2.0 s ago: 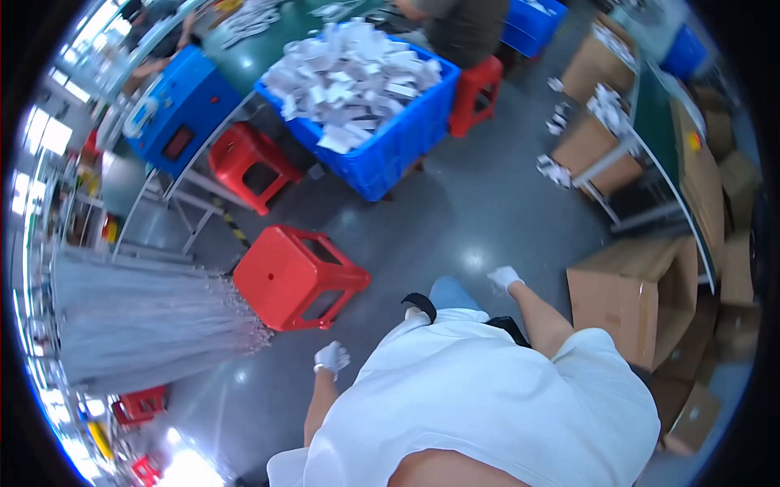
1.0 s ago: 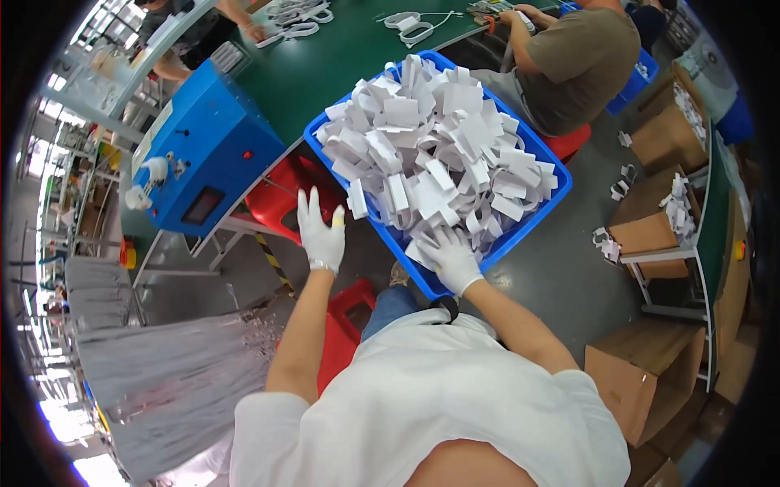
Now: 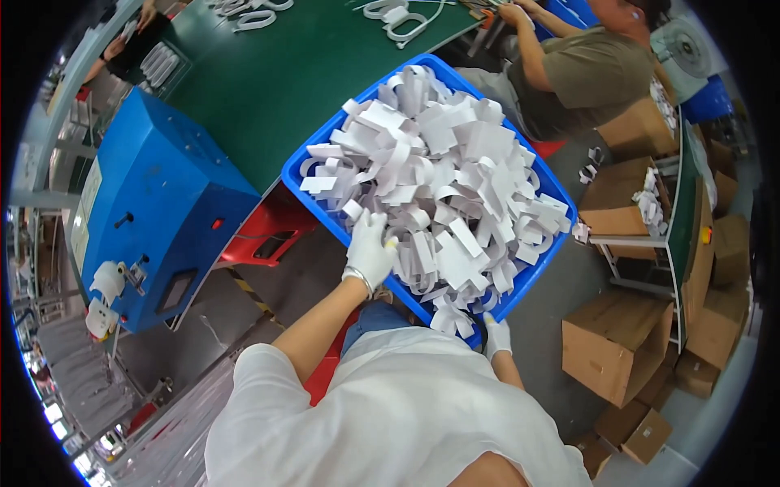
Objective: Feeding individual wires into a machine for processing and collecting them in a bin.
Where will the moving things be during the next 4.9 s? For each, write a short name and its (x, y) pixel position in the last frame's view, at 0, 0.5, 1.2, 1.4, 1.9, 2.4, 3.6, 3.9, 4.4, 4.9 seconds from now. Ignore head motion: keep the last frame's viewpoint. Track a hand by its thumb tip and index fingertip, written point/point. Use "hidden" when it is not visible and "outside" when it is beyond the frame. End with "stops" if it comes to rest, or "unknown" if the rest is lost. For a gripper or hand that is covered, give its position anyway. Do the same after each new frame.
white paper sleeve: hidden hidden hidden hidden hidden (449, 235) (250, 243) (223, 267) (202, 251) (171, 358)
left hand: (392, 239)/(384, 218) (329, 240)/(311, 214) (393, 248)/(367, 244) (394, 236)/(371, 240) (326, 386)/(327, 393) (375, 417)/(378, 424) (185, 370)/(190, 356) (171, 405)/(172, 394) (160, 384)/(164, 371) (184, 394)/(194, 377)
right hand: (484, 315)/(489, 309) (502, 310)/(505, 311) (425, 301)/(441, 272) (431, 298)/(433, 274) (495, 248)/(483, 260) (443, 238)/(433, 231) (263, 240)/(253, 222) (235, 255)/(225, 248) (202, 253)/(191, 232) (194, 359)/(166, 359)

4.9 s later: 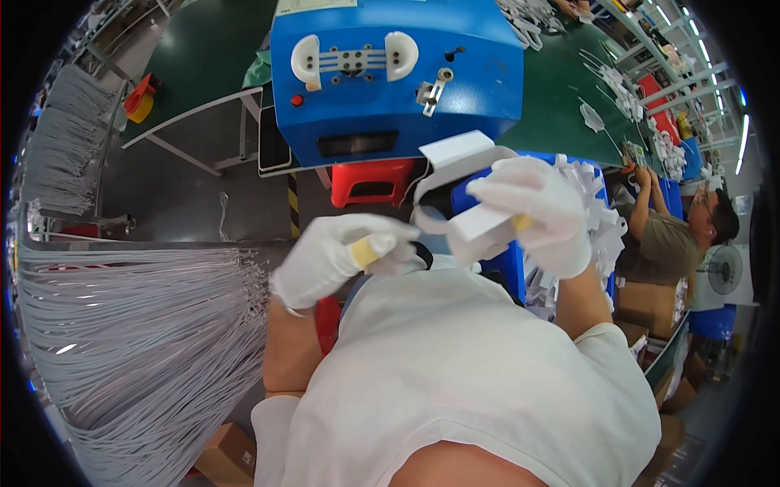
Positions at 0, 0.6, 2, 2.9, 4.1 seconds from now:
white paper sleeve: (463, 195) (385, 58) (343, 66) (353, 56) (353, 56)
white cable: hidden hidden hidden (74, 275) (358, 270)
left hand: (394, 242)/(405, 235) (328, 49)/(328, 29) (338, 127)/(343, 112) (67, 275)/(66, 271) (205, 289)/(226, 286)
right hand: (510, 220)/(481, 191) (460, 89)/(465, 56) (365, 37)/(368, 30) (470, 123)/(459, 120) (509, 200)/(477, 217)

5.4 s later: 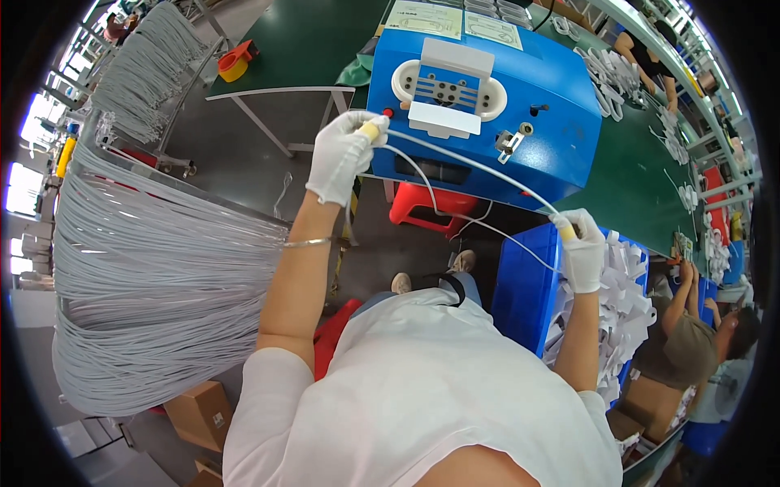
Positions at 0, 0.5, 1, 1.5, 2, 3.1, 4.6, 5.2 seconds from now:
white cable: (475, 168) (498, 143) (545, 131) (535, 126) (548, 217) (552, 137) (470, 137) (480, 116)
left hand: (382, 119)/(385, 124) (394, 92)/(391, 93) (396, 97)/(389, 98) (380, 94)/(380, 92) (356, 201)/(360, 206) (403, 271)/(413, 262) (464, 258)/(469, 250) (428, 193)/(438, 193)
right hand: (556, 219)/(554, 220) (572, 190)/(571, 191) (606, 156)/(604, 156) (590, 140)/(587, 144) (592, 132)/(589, 134) (595, 172)/(592, 178) (555, 157)/(546, 161) (572, 90)/(570, 88)

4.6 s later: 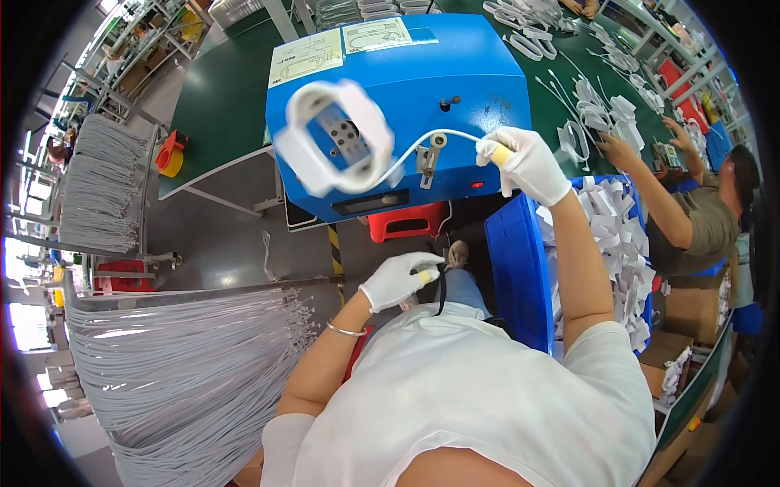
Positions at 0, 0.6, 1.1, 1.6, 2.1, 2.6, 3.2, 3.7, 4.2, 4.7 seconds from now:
white paper sleeve: (334, 138) (334, 138) (334, 138) (342, 137) (348, 139) (349, 137) (354, 137) (343, 154) (559, 70) (581, 132)
white cable: (388, 164) (392, 137) (359, 125) (357, 124) (362, 125) (360, 125) (360, 126) (338, 144) (566, 74) (581, 132)
left hand: (434, 275)/(439, 263) (360, 248)/(372, 241) (292, 102)/(307, 92) (315, 121)/(318, 102) (315, 115)/(321, 95) (315, 120)/(320, 110) (283, 152)/(287, 129) (337, 180)/(351, 154) (401, 284)/(394, 214) (388, 265)/(396, 223)
right hand: (483, 147)/(476, 154) (475, 66)/(473, 63) (355, 63)/(337, 45) (377, 114)/(361, 98) (346, 106)/(336, 102) (347, 112)/(348, 112) (342, 91)/(335, 89) (359, 123)/(345, 121) (591, 92)/(588, 92) (617, 201)/(618, 200)

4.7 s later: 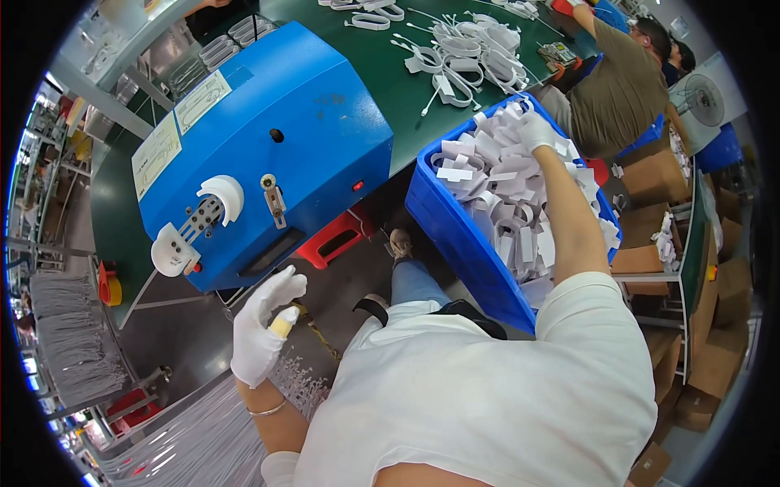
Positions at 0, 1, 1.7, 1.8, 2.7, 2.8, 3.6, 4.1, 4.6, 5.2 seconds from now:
white paper sleeve: (519, 117) (184, 232) (194, 226) (193, 225) (201, 215) (201, 214) (190, 229) stops
white cable: hidden hidden hidden hidden hidden hidden (129, 444) (178, 342) (250, 391) (273, 264)
left hand: (297, 312)/(288, 270) (159, 254)/(144, 239) (153, 236)/(166, 222) (154, 233)/(166, 222) (228, 238)/(233, 224) (230, 235)/(235, 223) (129, 452)/(132, 448) (380, 294)/(385, 289) outside/(193, 476) (198, 293)/(212, 282)
right hand: (521, 122)/(521, 121) (213, 186)/(204, 155) (222, 181)/(219, 168) (220, 179)/(217, 168) (186, 187)/(190, 175) (191, 186)/(194, 173) (265, 180)/(255, 177) (141, 425)/(168, 400) (454, 168)/(400, 194) (354, 228)/(354, 230)

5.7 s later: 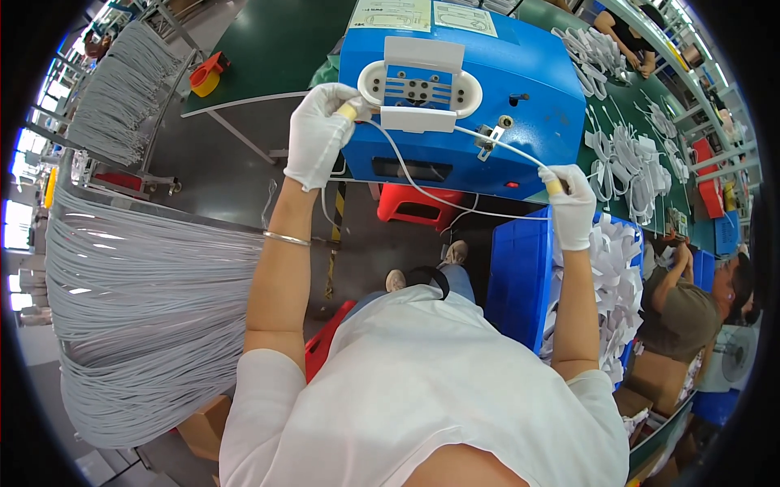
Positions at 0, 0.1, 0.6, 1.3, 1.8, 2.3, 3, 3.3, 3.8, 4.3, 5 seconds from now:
white cable: (494, 141) (499, 140) (521, 125) (549, 233) (543, 130) (521, 128) (484, 120) (460, 109) (427, 87) (410, 83) (424, 85)
left hand: (356, 100)/(357, 98) (357, 98)/(357, 95) (364, 107)/(358, 99) (412, 245)/(429, 228) (428, 264)/(431, 254) (464, 280)/(466, 271) (457, 261)/(464, 253) (461, 237)/(467, 220) (435, 37)/(453, 44) (356, 65)/(363, 55) (398, 66)/(407, 56)
right hand: (545, 172)/(544, 173) (547, 167)/(546, 168) (573, 139)/(571, 138) (575, 127)/(572, 128) (583, 152)/(583, 159) (547, 144)/(545, 154) (544, 141)/(536, 150) (531, 131)/(531, 128) (459, 16)/(459, 8) (446, 82)/(439, 67) (432, 54)/(424, 54)

